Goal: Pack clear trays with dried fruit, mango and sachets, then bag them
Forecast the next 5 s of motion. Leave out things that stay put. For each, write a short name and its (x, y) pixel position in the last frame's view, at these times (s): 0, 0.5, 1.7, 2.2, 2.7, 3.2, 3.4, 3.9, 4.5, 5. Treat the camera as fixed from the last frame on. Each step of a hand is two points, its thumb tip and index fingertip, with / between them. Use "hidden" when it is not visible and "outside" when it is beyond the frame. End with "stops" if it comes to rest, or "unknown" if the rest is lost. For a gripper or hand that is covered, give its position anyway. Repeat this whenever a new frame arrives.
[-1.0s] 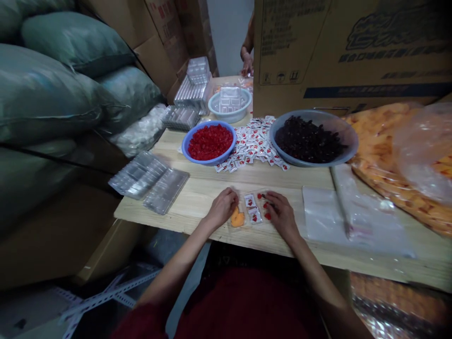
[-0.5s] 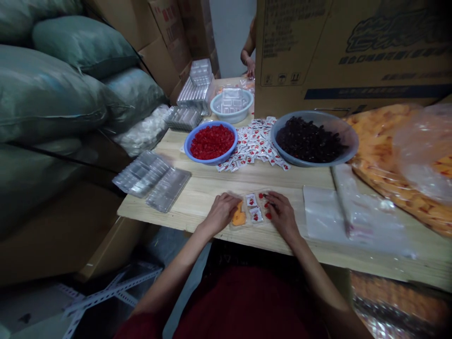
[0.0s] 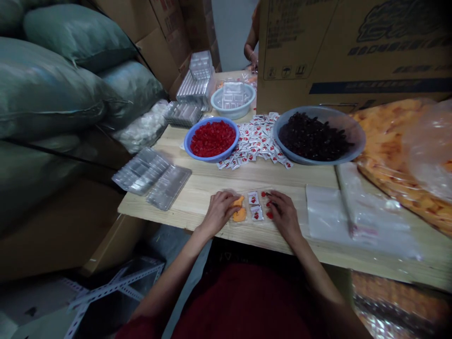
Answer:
clear plastic tray lid: hidden hidden (170, 182) (170, 183) (205, 201) (207, 201) (207, 201) (205, 201) (197, 199) (197, 199)
left hand: (237, 207)/(239, 198) (214, 195)/(218, 183) (170, 186)/(171, 187) (172, 189)/(176, 190) (210, 204)/(210, 206) (212, 209)/(214, 210) (211, 208)/(214, 211) (210, 208)/(211, 211) (208, 212)/(210, 212) (172, 174)/(173, 174)
right hand: (272, 203)/(267, 196) (251, 221)/(254, 199) (276, 233)/(272, 218) (201, 192)/(197, 186) (207, 185)/(197, 184) (208, 191)/(198, 190) (209, 191)/(198, 190) (206, 191)/(197, 190) (202, 191)/(193, 191) (189, 180)/(187, 179)

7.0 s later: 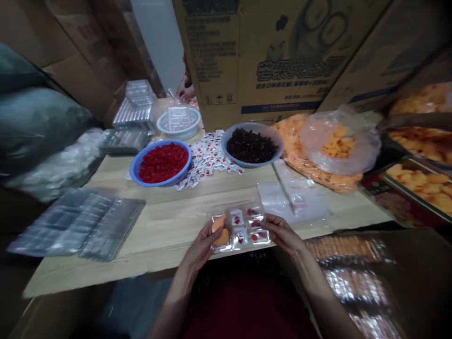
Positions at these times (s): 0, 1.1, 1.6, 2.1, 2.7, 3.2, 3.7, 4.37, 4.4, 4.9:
clear compartment tray: (239, 229) (217, 209) (222, 208) (238, 220) (247, 230) (247, 233) (252, 238) (256, 235) (256, 234) (251, 226)
orange mango slice: (219, 223) (201, 216) (207, 216) (219, 224) (229, 229) (231, 232) (233, 235) (237, 231) (237, 231) (231, 227)
clear plastic tray lid: (239, 227) (217, 208) (222, 207) (237, 219) (247, 229) (247, 232) (252, 237) (255, 233) (256, 232) (250, 225)
left hand: (222, 229)/(225, 219) (206, 222)/(206, 210) (212, 219)/(212, 209) (227, 230)/(225, 220) (238, 236)/(236, 225) (241, 239)/(238, 231) (242, 243)/(239, 233) (247, 236)/(244, 229) (247, 236)/(244, 229) (239, 230)/(237, 224)
right hand: (262, 223)/(259, 220) (264, 223)/(262, 220) (260, 216)/(269, 224) (272, 213)/(276, 219) (270, 215)/(268, 217) (265, 216)/(262, 215) (269, 210)/(267, 214) (277, 226)/(275, 227) (277, 226)/(275, 226) (287, 231)/(284, 235)

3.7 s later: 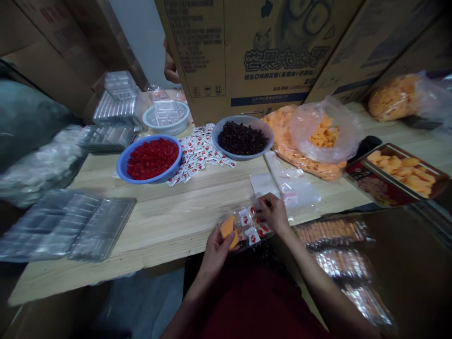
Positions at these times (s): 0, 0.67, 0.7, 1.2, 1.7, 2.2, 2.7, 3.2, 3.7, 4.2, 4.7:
clear compartment tray: (245, 227) (248, 223) (248, 222) (243, 216) (243, 211) (250, 219) (257, 213) (233, 201) (231, 203) (230, 205) (223, 211)
orange mango slice: (227, 226) (231, 222) (231, 222) (225, 218) (227, 213) (237, 218) hidden hidden hidden hidden hidden
clear plastic tray lid: (245, 226) (248, 222) (249, 222) (243, 215) (243, 211) (250, 218) (257, 213) (233, 201) (231, 203) (230, 205) (223, 211)
clear plastic bag: (282, 196) (285, 195) (285, 195) (281, 197) (284, 193) (278, 199) (263, 206) (232, 203) (228, 206) (228, 209) (222, 212)
left hand: (236, 232)/(233, 224) (240, 225)/(238, 219) (240, 225)/(238, 219) (232, 220)/(231, 215) (234, 216)/(232, 212) (246, 222)/(241, 215) (243, 232)/(241, 218) (217, 230)/(212, 239) (199, 227)/(199, 222) (204, 229)/(206, 220) (202, 244)/(208, 238)
right hand: (261, 200)/(259, 204) (268, 214)/(266, 215) (268, 214)/(267, 215) (278, 218)/(276, 222) (271, 220)/(266, 212) (263, 201)/(260, 198) (236, 213)/(235, 220) (222, 235)/(220, 234) (231, 243)/(222, 227) (236, 240)/(225, 232) (226, 245)/(217, 236)

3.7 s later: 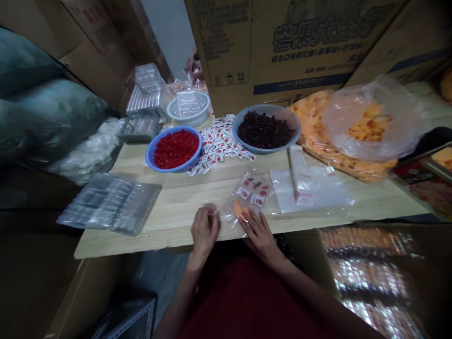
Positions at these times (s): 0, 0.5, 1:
clear compartment tray: (249, 198) (247, 200) (239, 204)
clear plastic tray lid: (249, 198) (247, 200) (239, 204)
left hand: (216, 217)/(217, 212) (220, 220)/(223, 212) (219, 234)/(225, 229)
right hand: (246, 237)/(239, 220) (252, 234)/(241, 225) (242, 238)/(233, 227)

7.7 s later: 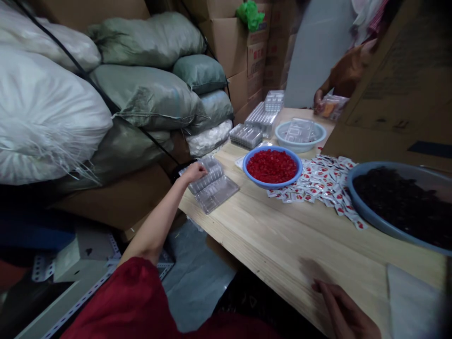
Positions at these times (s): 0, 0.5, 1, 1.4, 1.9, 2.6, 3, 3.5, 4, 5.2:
clear compartment tray: (203, 173) (203, 175) (203, 172) (216, 184) (304, 256) stops
red dried fruit piece: hidden hidden hidden hidden hidden hidden (273, 165) (297, 202) (334, 260) (334, 260)
dark dried fruit piece: hidden hidden hidden hidden hidden hidden hidden (410, 213) (375, 243) (341, 259)
left hand: (206, 174)/(205, 176) (209, 173)/(205, 176) (206, 173)/(206, 174) (216, 185)/(215, 188) (273, 220)/(269, 226) (276, 171)/(276, 173) (277, 163)/(273, 163) (349, 268)/(350, 272) (312, 229)/(317, 228) (272, 176)/(272, 176)

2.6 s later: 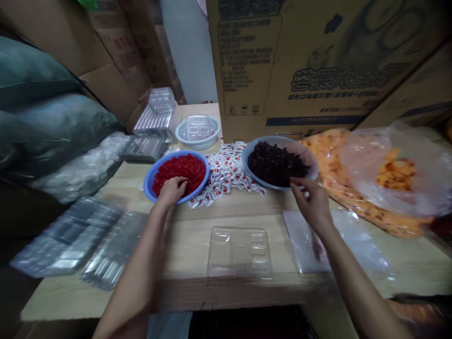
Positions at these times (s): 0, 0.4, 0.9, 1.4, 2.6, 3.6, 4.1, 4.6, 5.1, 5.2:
red dried fruit piece: hidden (182, 178) (215, 205) (256, 240) stops
dark dried fruit piece: hidden hidden (281, 172) (269, 212) (259, 237) stops
red dried fruit piece: hidden hidden hidden hidden hidden (235, 217) (259, 253) (257, 256) stops
dark dried fruit piece: hidden hidden hidden hidden (293, 177) (260, 252) stops
left hand: (186, 183)/(189, 183) (180, 176)/(179, 177) (264, 242)/(266, 244) (230, 230)/(234, 226) (187, 189)/(187, 188) (228, 217)/(229, 214) (251, 252)/(258, 246) (193, 188)/(193, 185) (184, 180)/(183, 180) (186, 182)/(185, 180)
right hand: (290, 188)/(287, 183) (275, 179)/(271, 176) (282, 177)/(278, 173) (273, 214)/(271, 213) (294, 179)/(291, 178) (263, 256)/(258, 258) (274, 249)/(266, 247) (270, 250)/(262, 245) (276, 246)/(269, 243) (276, 247)/(269, 245)

